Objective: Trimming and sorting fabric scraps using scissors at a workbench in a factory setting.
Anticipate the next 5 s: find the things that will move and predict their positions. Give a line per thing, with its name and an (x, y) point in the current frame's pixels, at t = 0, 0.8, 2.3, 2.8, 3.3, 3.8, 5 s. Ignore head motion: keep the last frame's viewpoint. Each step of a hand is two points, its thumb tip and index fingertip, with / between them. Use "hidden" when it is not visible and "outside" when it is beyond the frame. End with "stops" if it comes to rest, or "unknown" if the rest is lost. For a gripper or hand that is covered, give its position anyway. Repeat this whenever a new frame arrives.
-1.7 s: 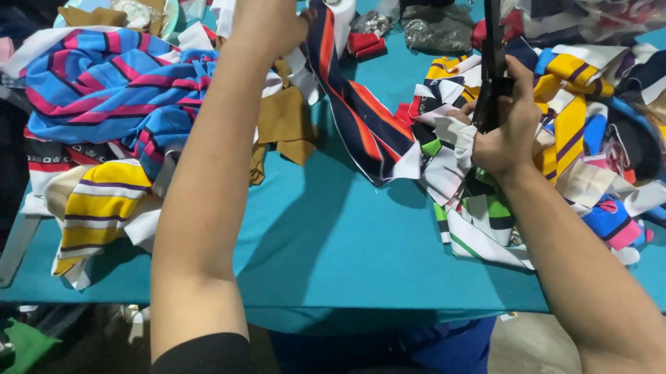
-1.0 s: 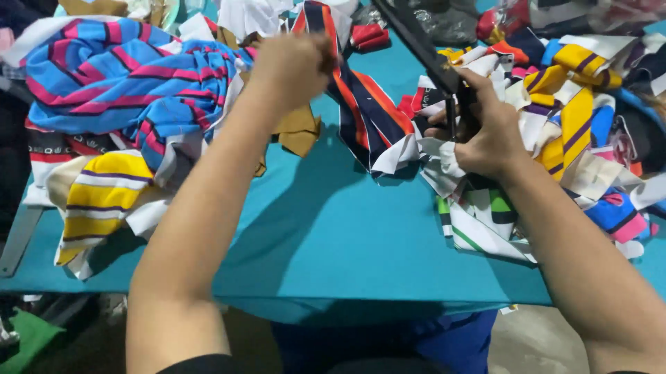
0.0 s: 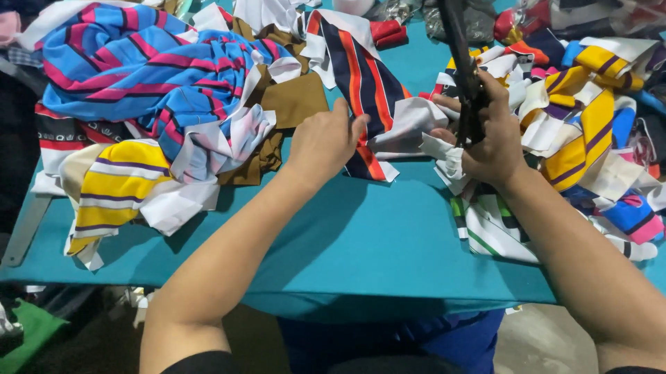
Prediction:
large black scissors: (465, 75) (518, 88) (399, 102) (406, 111) (402, 99) (440, 82) (424, 83)
left hand: (364, 126)/(341, 127) (379, 125)/(365, 76) (368, 132)/(379, 115) (374, 134)/(384, 103) (379, 130)/(386, 96) (384, 135)/(375, 96) (378, 137)/(396, 129)
right hand: (435, 127)/(471, 75) (445, 147)/(500, 97) (417, 164)/(420, 110) (417, 188)/(409, 124) (404, 161)/(412, 111) (405, 145)/(439, 93) (401, 147)/(433, 95)

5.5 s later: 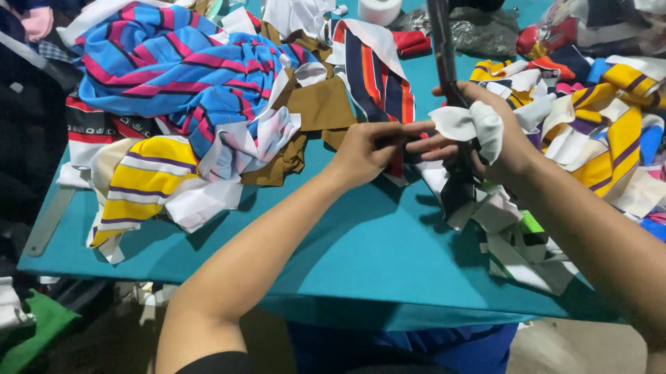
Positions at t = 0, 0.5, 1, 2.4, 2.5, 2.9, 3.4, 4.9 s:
large black scissors: (450, 88) (425, 105) (434, 146) (417, 163) (409, 161) stops
navy fabric with orange stripes: (381, 99) (377, 94) (364, 95) (372, 88) stops
left hand: (400, 140)/(417, 129) (367, 110)/(380, 81) (361, 99)/(359, 70) (374, 110)/(357, 68) (372, 110)/(355, 68) (373, 114)/(354, 67) (381, 116)/(364, 65) (382, 118)/(365, 65)
right hand: (440, 137)/(432, 86) (467, 140)/(423, 164) (517, 180)/(445, 173) (448, 186)/(445, 223) (444, 192)/(424, 199) (437, 200)/(402, 186) (457, 212)/(404, 191) (453, 208)/(410, 193)

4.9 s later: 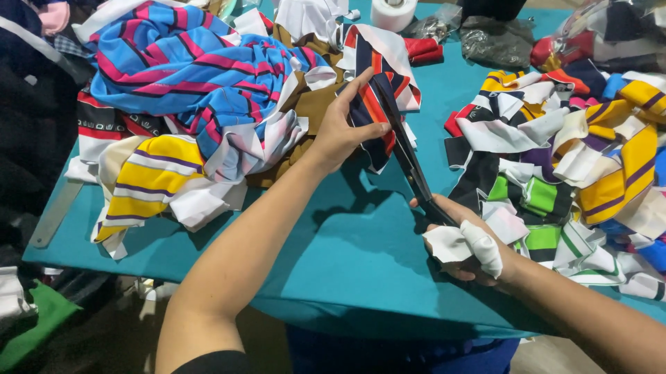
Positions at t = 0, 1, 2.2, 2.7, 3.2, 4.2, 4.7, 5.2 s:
large black scissors: (411, 169) (412, 170) (418, 171) (419, 170) (504, 132) (487, 98) (515, 100) (471, 106)
navy fabric with orange stripes: (379, 99) (380, 101) (382, 104) (382, 103) (375, 99) (409, 113) (419, 126) (418, 126)
left hand: (389, 125)/(374, 71) (394, 136)/(374, 70) (405, 161)/(375, 78) (379, 110)/(374, 74) (365, 106)/(374, 80) (410, 153)/(433, 131) (384, 181)/(395, 186) (426, 183)/(421, 186)
right hand: (457, 219)/(414, 201) (426, 235)/(410, 204) (425, 241)/(411, 201) (433, 239)/(429, 191) (497, 215)/(534, 145) (457, 159)/(500, 105) (481, 164)/(521, 105) (457, 170)/(487, 112)

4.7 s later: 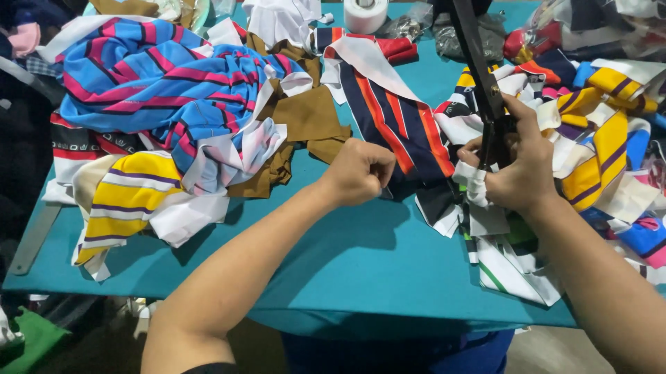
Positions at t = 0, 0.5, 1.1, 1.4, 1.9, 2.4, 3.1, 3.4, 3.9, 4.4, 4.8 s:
large black scissors: (487, 93) (445, 102) (444, 105) (448, 102) (468, 95) (428, 119) (472, 107) (446, 126) (421, 151) (434, 161) (421, 163)
navy fabric with orange stripes: (395, 125) (396, 125) (396, 132) (394, 133) (401, 137) (390, 140) (394, 141) (390, 138) (356, 121) (345, 113) (351, 113)
left hand: (366, 181)/(377, 186) (407, 181)/(403, 184) (365, 135)/(368, 130) (382, 151)/(370, 138) (391, 135)/(373, 88) (375, 137)/(405, 125) (382, 139)/(407, 125) (376, 127)/(398, 111) (347, 98)/(341, 69) (344, 101)/(326, 60) (357, 113)/(337, 61)
right hand: (460, 159)/(493, 98) (437, 166)/(462, 107) (435, 172)/(463, 109) (436, 164)/(467, 105) (444, 153)/(485, 98) (422, 179)/(444, 116) (449, 168)/(465, 110) (452, 189)/(427, 154) (503, 191)/(430, 165) (524, 188)/(441, 183) (510, 192)/(442, 187)

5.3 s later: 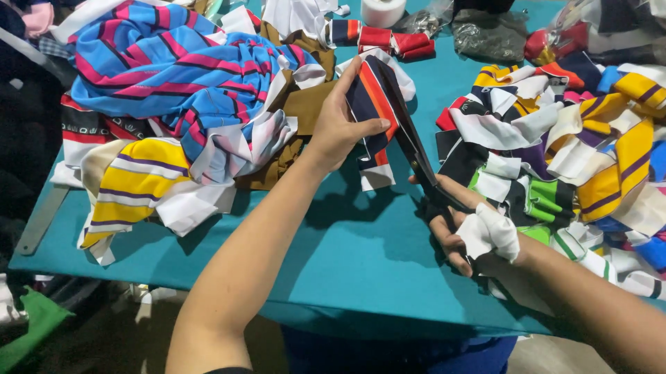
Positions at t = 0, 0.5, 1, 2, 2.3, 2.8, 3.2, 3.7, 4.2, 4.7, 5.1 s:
large black scissors: (418, 161) (416, 162) (421, 163) (421, 164) (418, 164) (465, 171) (484, 112) (444, 89) (477, 103) (438, 116) (515, 100)
navy fabric with orange stripes: (375, 109) (380, 112) (385, 113) (389, 117) (387, 117) (377, 110) (372, 109) (397, 121) (409, 126) (411, 125) (411, 132)
left hand: (386, 119)/(363, 61) (391, 124)/(368, 63) (400, 134)/(378, 67) (405, 142)/(387, 70) (405, 136)/(387, 68) (349, 91)/(361, 77) (347, 107)/(366, 74) (406, 156)/(431, 135) (383, 136)/(407, 125) (378, 132)/(401, 116) (379, 131)/(395, 105)
right hand: (453, 183)/(411, 181) (439, 220)/(412, 180) (445, 211)/(418, 178) (426, 219)/(413, 184) (419, 224)/(411, 184) (496, 236)/(491, 173) (508, 198)/(514, 127) (434, 152)/(462, 96) (470, 179)/(480, 114) (446, 172)/(461, 119) (466, 155)/(514, 106)

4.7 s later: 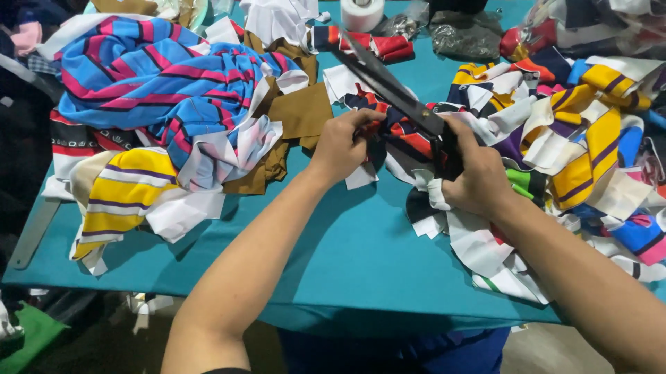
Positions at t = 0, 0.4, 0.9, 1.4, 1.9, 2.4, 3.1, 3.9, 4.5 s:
large black scissors: (418, 114) (489, 95) (527, 94) (418, 109) (449, 95) (457, 92) (423, 120) (427, 107) (446, 97)
navy fabric with orange stripes: (393, 125) (393, 131) (383, 128) (386, 130) (394, 127) (400, 140) (393, 136) stops
left hand: (362, 133)/(383, 117) (363, 131)/(377, 106) (417, 185)/(432, 175) (423, 188)/(418, 188) (414, 153)/(406, 151) (360, 30)/(370, 29) (369, 119)/(375, 103) (389, 133)/(378, 112) (386, 139)/(369, 128)
right hand: (430, 168)/(440, 117) (447, 151)/(488, 101) (473, 124)/(528, 86) (415, 172)/(431, 113) (425, 154)/(459, 102) (433, 153)/(467, 102) (415, 183)/(432, 123) (423, 165)/(446, 107) (427, 155)/(460, 102)

